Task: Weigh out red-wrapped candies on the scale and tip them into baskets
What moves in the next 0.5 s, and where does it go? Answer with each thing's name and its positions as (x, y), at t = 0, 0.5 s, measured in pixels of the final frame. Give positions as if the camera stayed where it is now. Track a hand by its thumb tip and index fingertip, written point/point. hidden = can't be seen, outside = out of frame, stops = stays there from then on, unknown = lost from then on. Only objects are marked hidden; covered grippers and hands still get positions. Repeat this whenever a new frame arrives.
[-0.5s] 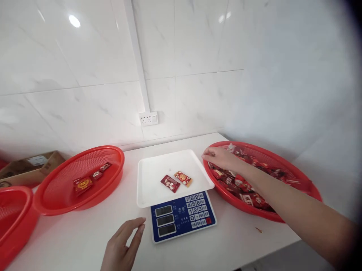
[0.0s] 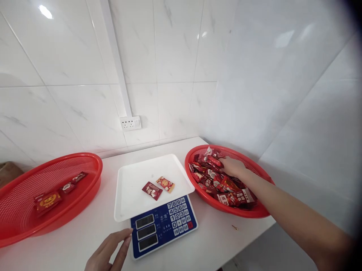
right hand: (220, 168)/(220, 164) (203, 163)/(202, 165)

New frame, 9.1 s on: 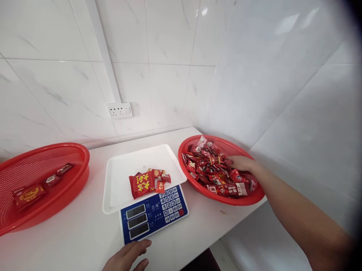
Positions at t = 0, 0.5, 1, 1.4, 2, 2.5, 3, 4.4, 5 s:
small orange-red candy: (159, 185) (159, 185) (159, 185) (159, 185) (159, 185) (159, 185) (159, 185) (159, 188) (180, 190)
slim dark red and black candy: hidden hidden (201, 182) (194, 194) (184, 218) (160, 258) (136, 196) (146, 172) (146, 172)
right hand: (223, 162)/(222, 160) (220, 155)/(220, 158) (201, 174)/(196, 175) (200, 189)/(195, 186) (183, 209)/(183, 212) (157, 247)/(160, 258) (167, 241)/(163, 238) (166, 190)/(163, 189) (185, 190)/(185, 187)

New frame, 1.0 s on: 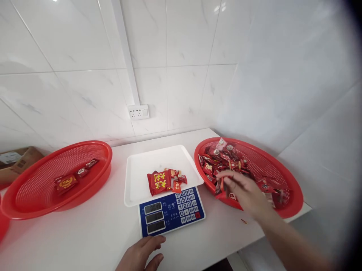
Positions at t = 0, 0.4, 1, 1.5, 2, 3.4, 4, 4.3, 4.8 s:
small orange-red candy: (176, 186) (176, 186) (176, 186) (176, 186) (176, 186) (176, 187) (197, 191) (199, 193) (205, 198)
slim dark red and black candy: (221, 185) (212, 197) (202, 220) (178, 256) (154, 193) (162, 171) stops
round red plastic basket: (3, 224) (3, 224) (3, 224) (3, 224) (3, 224) (3, 224) (3, 224) (3, 224) (35, 191)
left hand: (159, 254)/(166, 243) (160, 255)/(166, 242) (167, 263)/(173, 248) (181, 259)/outside (153, 194)/(155, 189) (62, 262)/(88, 254) (80, 246)/(100, 245) (87, 240)/(103, 236) (78, 197)/(67, 188)
right hand: (221, 176)/(214, 178) (220, 193)/(214, 189) (201, 211)/(201, 214) (174, 245)/(177, 256) (185, 240)/(179, 237) (183, 190)/(179, 189) (203, 192)/(202, 189) (204, 192)/(203, 189) (211, 196)/(209, 195)

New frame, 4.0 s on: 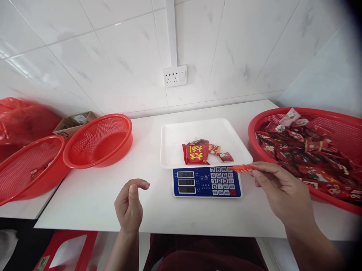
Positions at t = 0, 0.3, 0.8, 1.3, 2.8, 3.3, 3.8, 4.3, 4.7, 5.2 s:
dark red candy packet: hidden hidden hidden hidden hidden (195, 143) (199, 142) (213, 148) (212, 142) (206, 148)
yellow and red candy packet: (213, 149) (213, 149) (213, 149) (213, 149) (213, 149) (213, 149) (213, 149) (213, 149) (213, 149) (209, 155)
large red packet with yellow characters: (196, 154) (196, 154) (196, 154) (196, 154) (197, 154) (144, 139) (112, 176) stops
small orange-red candy: (242, 169) (244, 172) (252, 177) (245, 176) (252, 213) (252, 211) (252, 211) (251, 211) stops
round red plastic basket: (99, 142) (99, 142) (97, 141) (110, 157) (115, 163) stops
left hand: (132, 185)/(145, 188) (136, 182)/(146, 183) (125, 152)/(116, 144) (141, 175)/(136, 166) (202, 162)/(201, 146) (148, 139)/(147, 133) (197, 147)/(197, 141) (210, 154)/(210, 150) (207, 148)/(208, 147) (206, 156)/(202, 153)
right hand: (252, 171)/(250, 167) (253, 171)/(251, 168) (263, 177)/(259, 176) (255, 175)/(250, 175) (253, 202)/(251, 208) (253, 201)/(250, 206) (254, 201)/(251, 206) (253, 201)/(250, 207) (253, 201)/(249, 206) (252, 200)/(249, 204)

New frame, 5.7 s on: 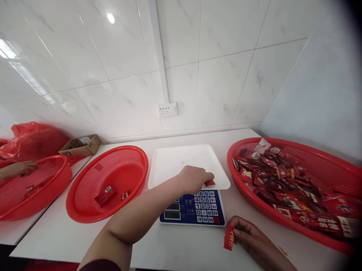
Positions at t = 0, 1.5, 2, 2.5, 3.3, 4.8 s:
small red candy packet: (209, 182) (140, 162) (124, 188) hidden hidden hidden
round red plastic basket: (108, 183) (108, 183) (107, 181) (96, 157) (90, 153) (90, 153)
handful of red candies: hidden hidden hidden hidden (244, 169) (201, 156)
left hand: (200, 183)/(209, 182) (142, 163)/(141, 164) (126, 200)/(130, 190) (118, 161)/(119, 157) (165, 193)/(168, 187) (152, 189)/(154, 186)

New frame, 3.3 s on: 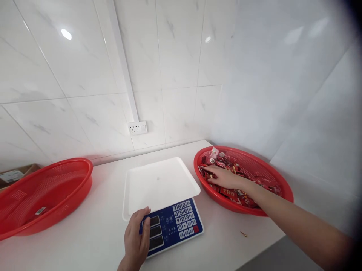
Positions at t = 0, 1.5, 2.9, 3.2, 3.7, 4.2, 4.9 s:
dark red candy packet: hidden (168, 179) (156, 195) stops
handful of red candies: (208, 175) (175, 170) (227, 169) (236, 175) hidden hidden hidden
pink and white candy packet: (214, 154) (214, 154) (214, 154) (214, 154) (205, 154) (202, 156) (164, 186)
left hand: (145, 219)/(148, 211) (129, 220)/(132, 215) (127, 220)/(129, 216) (128, 221)/(130, 216) (129, 220)/(131, 216) (130, 222)/(132, 217) (121, 220)/(123, 213)
right hand: (211, 180)/(202, 169) (172, 171)/(171, 163) (213, 161)/(211, 160) (218, 165)/(218, 168) (205, 165)/(203, 162) (205, 158)/(201, 155) (222, 175)/(217, 171)

